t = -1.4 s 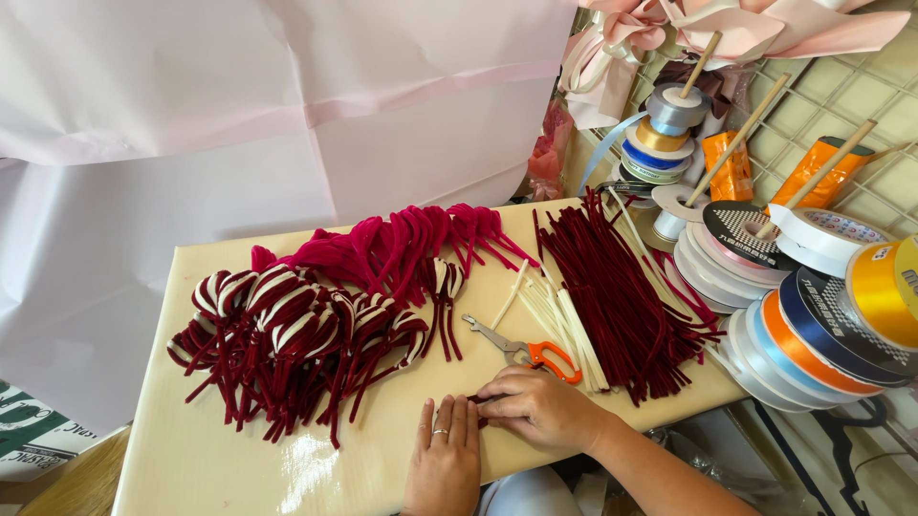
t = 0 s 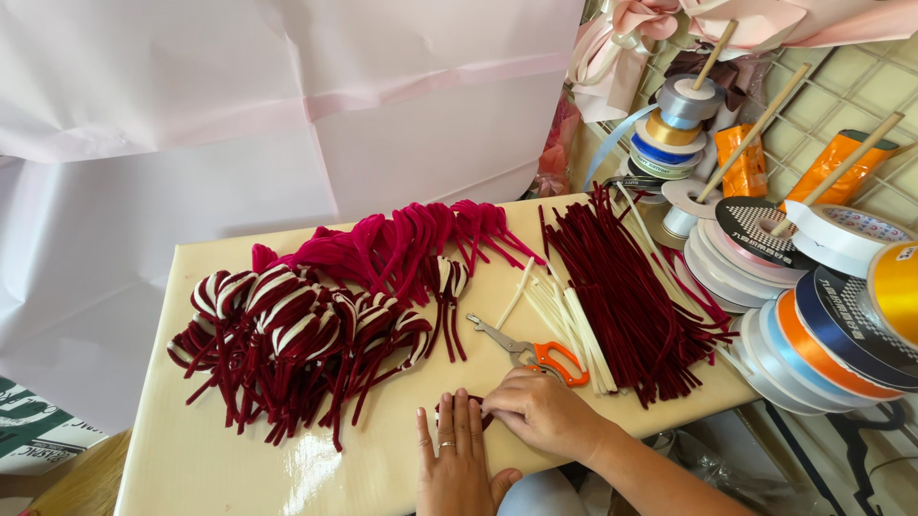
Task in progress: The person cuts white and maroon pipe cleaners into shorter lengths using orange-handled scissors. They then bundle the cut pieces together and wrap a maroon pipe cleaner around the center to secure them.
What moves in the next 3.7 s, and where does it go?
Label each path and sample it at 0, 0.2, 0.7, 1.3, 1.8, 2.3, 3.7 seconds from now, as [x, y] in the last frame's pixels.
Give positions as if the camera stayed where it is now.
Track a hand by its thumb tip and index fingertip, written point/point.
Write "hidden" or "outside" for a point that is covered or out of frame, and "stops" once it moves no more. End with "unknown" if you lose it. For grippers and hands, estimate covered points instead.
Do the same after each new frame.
small bundle of maroon and white pipe cleaners: [482, 411] [482, 412] [483, 426] [485, 426] [498, 429] [486, 469] hidden
left hand: [521, 470]/[474, 399] [523, 471]/[475, 399] [485, 426]/[473, 436] [474, 431]/[464, 442] [496, 437]/[507, 460] [488, 468]/[468, 484] [488, 472]/[478, 477]
right hand: [488, 410]/[483, 414] [493, 403]/[499, 413] [504, 422]/[515, 432] [505, 434]/[494, 429] [505, 437]/[501, 441] [516, 463]/[506, 452] [505, 477]/[510, 476]

